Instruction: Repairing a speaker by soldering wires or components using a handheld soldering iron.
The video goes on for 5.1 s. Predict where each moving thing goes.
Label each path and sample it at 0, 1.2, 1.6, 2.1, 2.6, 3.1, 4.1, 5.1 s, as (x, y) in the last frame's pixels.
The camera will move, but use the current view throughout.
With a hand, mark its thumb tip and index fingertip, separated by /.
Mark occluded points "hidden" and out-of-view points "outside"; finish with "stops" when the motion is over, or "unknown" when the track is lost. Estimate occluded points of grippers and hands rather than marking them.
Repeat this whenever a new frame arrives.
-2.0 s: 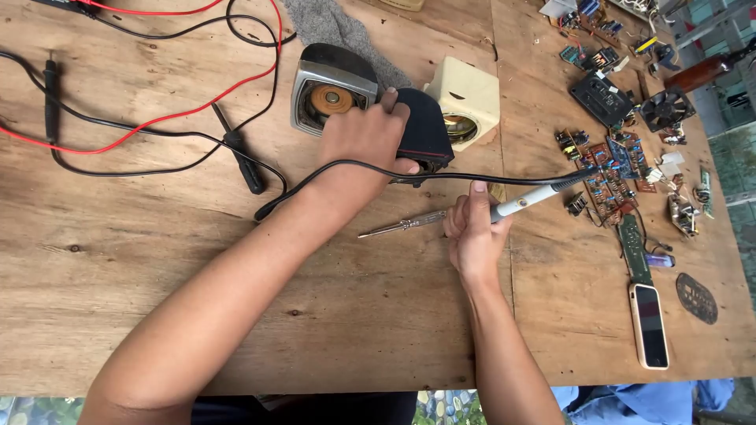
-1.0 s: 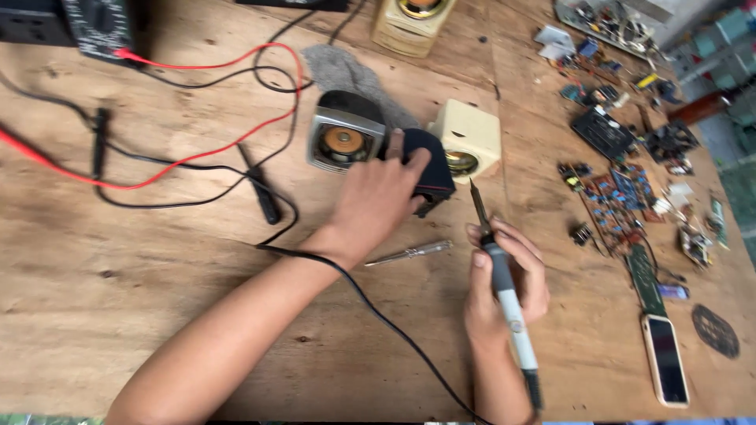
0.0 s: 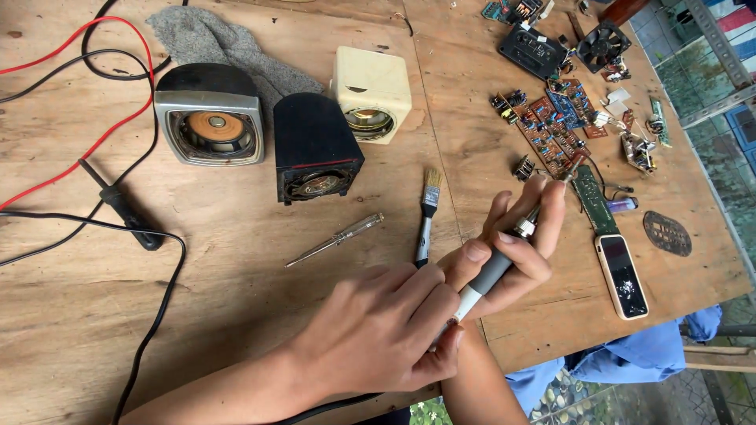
grey and white soldering iron: (489, 274) (523, 290) (514, 280) (505, 273) (514, 272) (512, 275) (471, 264) (400, 310)
left hand: (458, 324)/(435, 312) (479, 331)/(438, 334) (475, 320)/(431, 326) (459, 317)/(455, 317) (467, 317)/(436, 334) (459, 315)/(442, 329) (386, 214)/(414, 180) (374, 201)/(418, 210)
right hand: (483, 251)/(493, 247) (529, 263)/(538, 274) (515, 255)/(533, 257) (509, 245)/(519, 250) (516, 245)/(527, 247) (519, 244)/(522, 251) (470, 299)/(484, 216) (383, 305)/(421, 270)

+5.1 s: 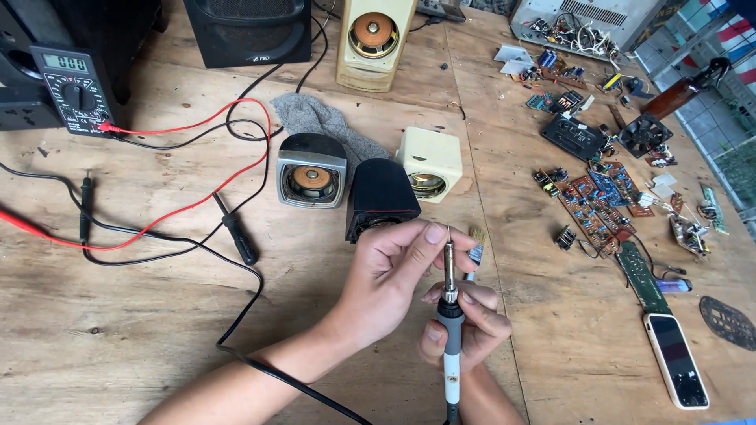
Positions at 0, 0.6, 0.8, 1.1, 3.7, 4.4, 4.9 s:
grey and white soldering iron: (451, 328) (445, 322) (449, 327) (466, 323) (467, 254) (458, 268) (448, 264)
left hand: (441, 234)/(472, 246) (435, 223)/(454, 228) (391, 195)/(405, 208) (418, 218)/(422, 222) unknown
right hand: (434, 329)/(468, 303) (433, 321)/(464, 292) (436, 323)/(468, 296) (454, 311)/(484, 301) (455, 244)/(458, 219) (438, 257)/(456, 241) (431, 259)/(449, 245)

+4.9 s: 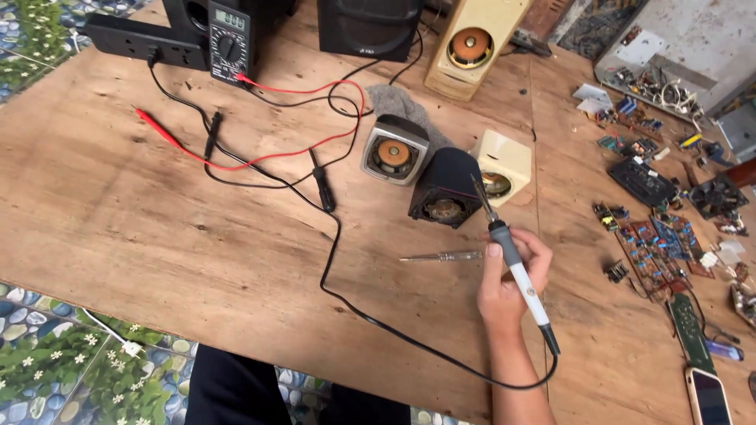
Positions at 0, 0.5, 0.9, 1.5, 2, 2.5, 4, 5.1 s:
grey and white soldering iron: (509, 250) (560, 210) (552, 155) (528, 189) (529, 188) (517, 191) (558, 90) (568, 134)
left hand: (297, 405)/(444, 393) (516, 335)/(549, 305) (493, 310)/(505, 312) (500, 310)/(502, 303) (537, 324)/(545, 300) (567, 306)/(552, 296) (474, 129)/(478, 135) (502, 153)/(497, 156)
right hand: (494, 242)/(513, 233) (551, 171)/(540, 182) (520, 158)/(530, 127) (508, 181)/(506, 173) (541, 169)/(526, 178) (527, 163)/(509, 190) (596, 127)/(619, 86) (592, 139)/(580, 122)

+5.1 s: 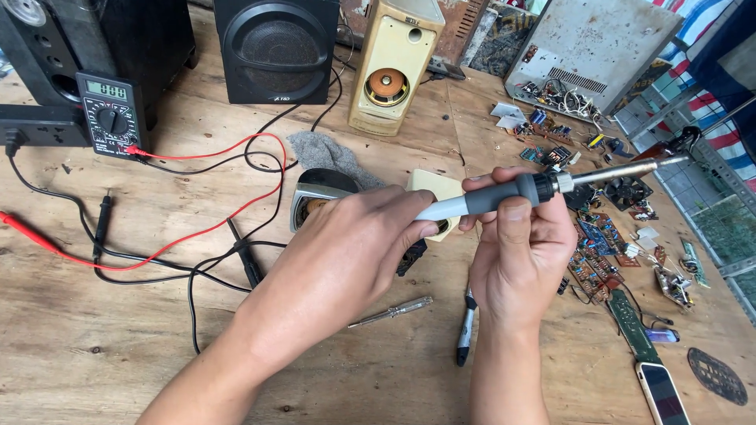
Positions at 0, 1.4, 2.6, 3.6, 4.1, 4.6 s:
grey and white soldering iron: (490, 198) (524, 207) (508, 218) (418, 230) (421, 228) (410, 221)
left hand: (427, 229)/(423, 230) (473, 233)/(482, 231) (434, 192)/(437, 178) (426, 223)/(445, 226) (433, 215)/(449, 210) (418, 202)/(436, 198)
right hand: (514, 203)/(499, 178) (546, 216)/(517, 192) (520, 220)/(475, 234) (412, 252)/(391, 267) (424, 241)/(401, 243) (392, 234)/(402, 188)

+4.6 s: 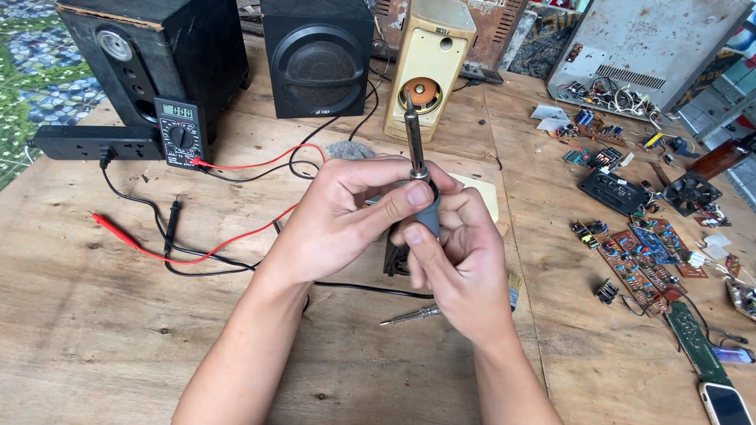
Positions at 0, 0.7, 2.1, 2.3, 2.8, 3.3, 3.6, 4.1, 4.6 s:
left hand: (429, 196)/(450, 194) (438, 204)/(459, 205) (426, 197)/(454, 179) (431, 193)/(453, 176) (430, 194)/(453, 179) (430, 188)/(455, 179) (433, 192)/(455, 178) (424, 184)/(446, 174) (425, 188)/(449, 177)
right hand: (411, 230)/(422, 187) (425, 232)/(414, 226) (437, 223)/(419, 242) (437, 221)/(420, 244) (429, 220)/(427, 239) (427, 218)/(420, 232) (415, 217)/(447, 233) (420, 222)/(428, 226) (437, 219)/(414, 239)

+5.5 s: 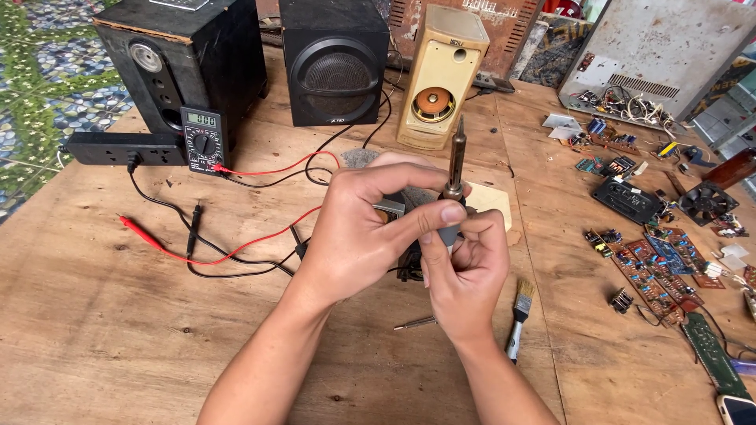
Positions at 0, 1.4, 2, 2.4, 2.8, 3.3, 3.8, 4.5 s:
grey and white soldering iron: (449, 229) (426, 238) (420, 233) (422, 235) (419, 237) (420, 230) (424, 227) (416, 229)
left hand: (457, 211)/(449, 189) (435, 242)/(412, 221) (413, 224)/(447, 202) (428, 224)/(426, 205) (433, 229)/(432, 201) (414, 226)/(441, 193) (414, 211)/(433, 188) (391, 161)/(398, 138)
right hand: (429, 232)/(456, 242) (408, 253)/(438, 263) (403, 247)/(427, 252) (406, 246)/(429, 252) (402, 248)/(425, 253) (403, 247)/(418, 235) (408, 246)/(426, 245) (401, 244)/(427, 254)

